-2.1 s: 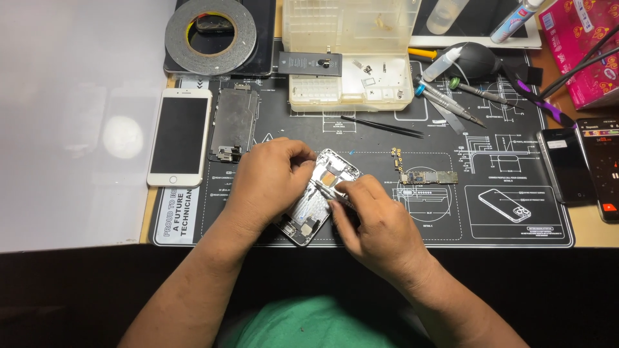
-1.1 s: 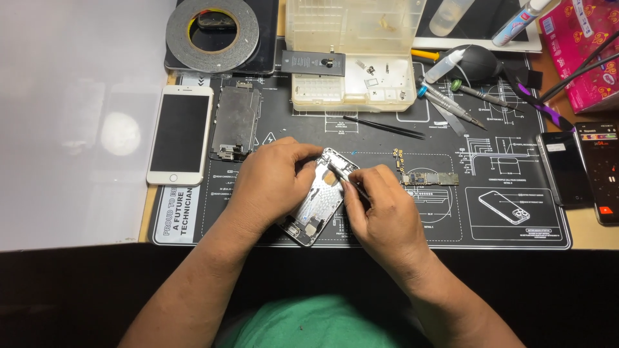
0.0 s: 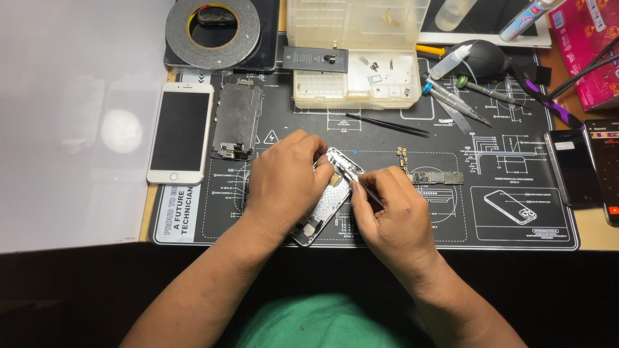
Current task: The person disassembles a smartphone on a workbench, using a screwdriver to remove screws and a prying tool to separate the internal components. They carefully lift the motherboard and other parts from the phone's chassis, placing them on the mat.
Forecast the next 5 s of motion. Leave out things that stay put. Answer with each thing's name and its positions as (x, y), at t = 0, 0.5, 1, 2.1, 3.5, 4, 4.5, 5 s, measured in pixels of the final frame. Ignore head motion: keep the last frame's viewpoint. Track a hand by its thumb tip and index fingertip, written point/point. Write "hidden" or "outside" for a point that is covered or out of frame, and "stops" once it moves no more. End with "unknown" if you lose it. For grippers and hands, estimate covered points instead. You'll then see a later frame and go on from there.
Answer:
silver screwdriver with red cap: (363, 187) (362, 188) (363, 188) (364, 188) (352, 145) (326, 139) (330, 140) (353, 141)
left hand: (320, 160)/(322, 154) (320, 158)/(322, 156) (320, 161)/(325, 155) (320, 160)/(325, 154) (316, 167)/(288, 125) (311, 154)/(265, 87) (322, 157)/(268, 87) (310, 143)/(300, 123)
right hand: (357, 184)/(361, 181) (355, 184)/(358, 182) (355, 185)/(357, 184) (357, 186)/(360, 184) (343, 145)/(347, 139) (315, 141)/(315, 138) (315, 139)/(321, 139) (350, 144)/(347, 137)

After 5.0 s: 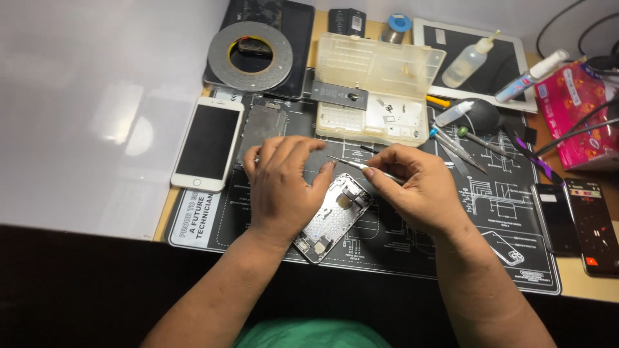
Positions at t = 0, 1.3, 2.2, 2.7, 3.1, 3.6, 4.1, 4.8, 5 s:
silver screwdriver with red cap: (371, 170) (372, 176) (373, 176) (372, 176) (382, 177) (389, 206) (384, 204) (378, 202) (376, 202)
left hand: (331, 167)/(325, 149) (323, 165)/(325, 165) (326, 165)/(327, 165) (326, 166)/(326, 165) (324, 166)/(323, 163) (336, 184)/(337, 175) stops
right hand: (369, 172)/(366, 165) (366, 175)/(362, 171) (367, 177)/(365, 173) (368, 179)/(366, 175) (380, 179)/(378, 175) (381, 202)/(380, 200) (377, 200)/(376, 198) (375, 195)/(370, 198) (369, 202)/(374, 192)

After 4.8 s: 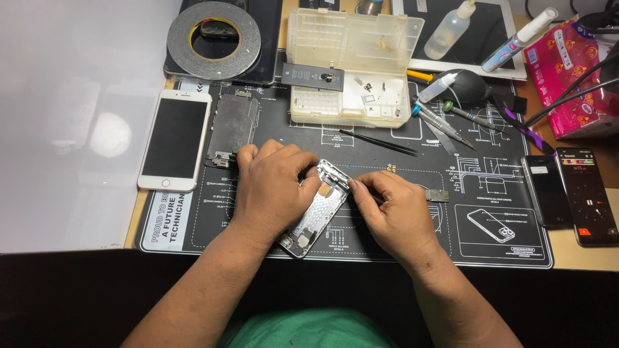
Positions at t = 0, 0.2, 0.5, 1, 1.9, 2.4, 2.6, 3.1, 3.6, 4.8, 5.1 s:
silver phone chassis: (314, 209) (313, 209) (314, 208) (314, 208) (312, 209) (313, 210) (315, 209) (317, 202) (335, 195) stops
silver screwdriver with red cap: (359, 189) (357, 190) (355, 189) (354, 189) (352, 190) (381, 193) (380, 192) (381, 195) (411, 177) (396, 179) (395, 178)
left hand: (313, 171)/(318, 167) (312, 171)/(317, 166) (311, 170)/(317, 167) (310, 170)/(319, 166) (307, 173)/(317, 166) (288, 171)/(301, 160) (298, 186)/(299, 180) (300, 181)/(299, 179) (332, 181)/(327, 164) (334, 186)/(338, 186) (335, 186)/(339, 186)
right hand: (354, 182)/(350, 185) (349, 190)/(354, 179) (352, 182)/(346, 182) (351, 185)/(349, 186) (346, 188)/(347, 183) (373, 188)/(374, 185) (371, 187)/(374, 184) (373, 189)/(374, 186) (407, 180)/(392, 175) (389, 186)/(385, 181) (389, 186)/(385, 182)

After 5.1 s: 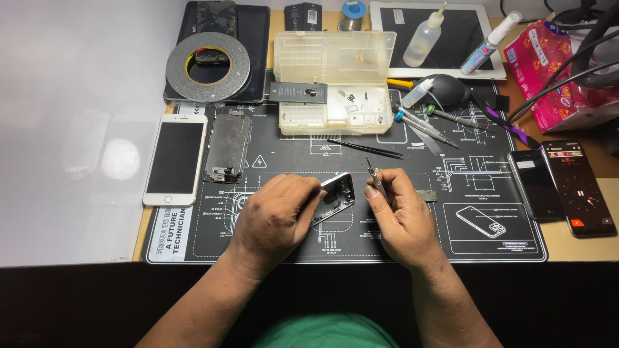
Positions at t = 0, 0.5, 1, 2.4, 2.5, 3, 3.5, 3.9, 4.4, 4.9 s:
silver phone chassis: (321, 202) (321, 200) (328, 203) (326, 204) (329, 199) (314, 194) (309, 194) (308, 195) (308, 199) (310, 204)
silver screwdriver with red cap: (378, 181) (378, 182) (407, 212) (374, 211) (381, 206) (388, 191) (355, 230) (354, 230) (381, 191) (418, 163)
left hand: (321, 192)/(324, 191) (319, 189)/(325, 189) (329, 197)/(330, 200) (325, 201)/(326, 196) (325, 199)/(324, 191) (304, 179)/(303, 172) (308, 216)/(296, 162) (307, 217)/(296, 170) (313, 225)/(300, 171) (317, 229)/(301, 175)
right hand: (372, 188)/(369, 185) (371, 189)/(368, 183) (365, 199)/(386, 218) (351, 194)/(339, 196) (351, 189)/(337, 173) (375, 177)/(360, 173) (349, 213)/(342, 211) (346, 214)/(342, 209) (370, 196)/(374, 171) (411, 160)/(420, 136)

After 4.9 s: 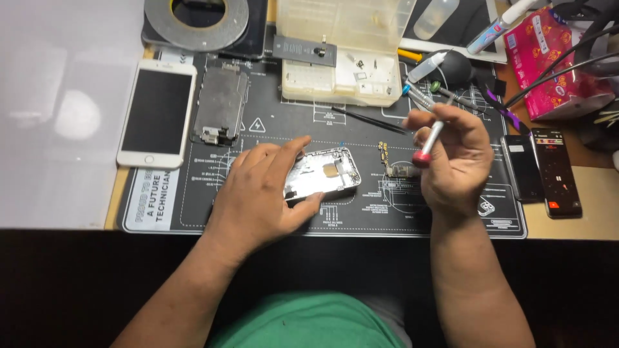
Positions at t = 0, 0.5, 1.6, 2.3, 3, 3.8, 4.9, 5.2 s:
silver phone chassis: (315, 174) (308, 184) (308, 177) (308, 173) stops
silver screwdriver with red cap: (432, 136) (388, 133) (376, 181) (372, 171) (370, 172) (369, 173) (337, 182) (339, 179)
right hand: (426, 132)/(437, 108) (373, 133)/(367, 124) (369, 185)/(371, 169) (370, 169)/(370, 162) (370, 170)/(369, 163) (370, 168)/(369, 164) (345, 189)/(353, 185) (350, 183)/(356, 184)

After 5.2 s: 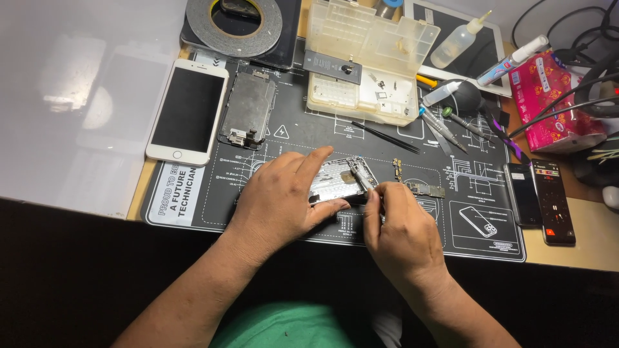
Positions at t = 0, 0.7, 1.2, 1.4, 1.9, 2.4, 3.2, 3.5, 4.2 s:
silver phone chassis: (331, 180) (331, 179) (334, 182) (339, 184) (335, 181) (330, 182) (356, 186) (358, 186) (353, 186)
silver screwdriver with red cap: (368, 189) (367, 184) (400, 191) (463, 166) (454, 168) (454, 164) (462, 172) stops
phone motherboard: (422, 189) (422, 189) (422, 189) (422, 189) (422, 189) (422, 189) (445, 177) (418, 184) (378, 185)
left hand: (345, 206)/(328, 151) (347, 205)/(328, 152) (344, 207)/(333, 160) (350, 212)/(337, 165) (334, 164)/(329, 154) (315, 160)/(315, 122) (342, 186)/(319, 153) (333, 188)/(318, 160) (332, 186)/(325, 170)
right hand: (372, 194)/(377, 196) (368, 189)/(372, 185) (402, 198)/(400, 192) (476, 180)/(471, 170) (467, 178)/(462, 168) (447, 189)/(443, 174) (453, 189)/(456, 191) (425, 198)/(429, 197) (386, 198)/(390, 198)

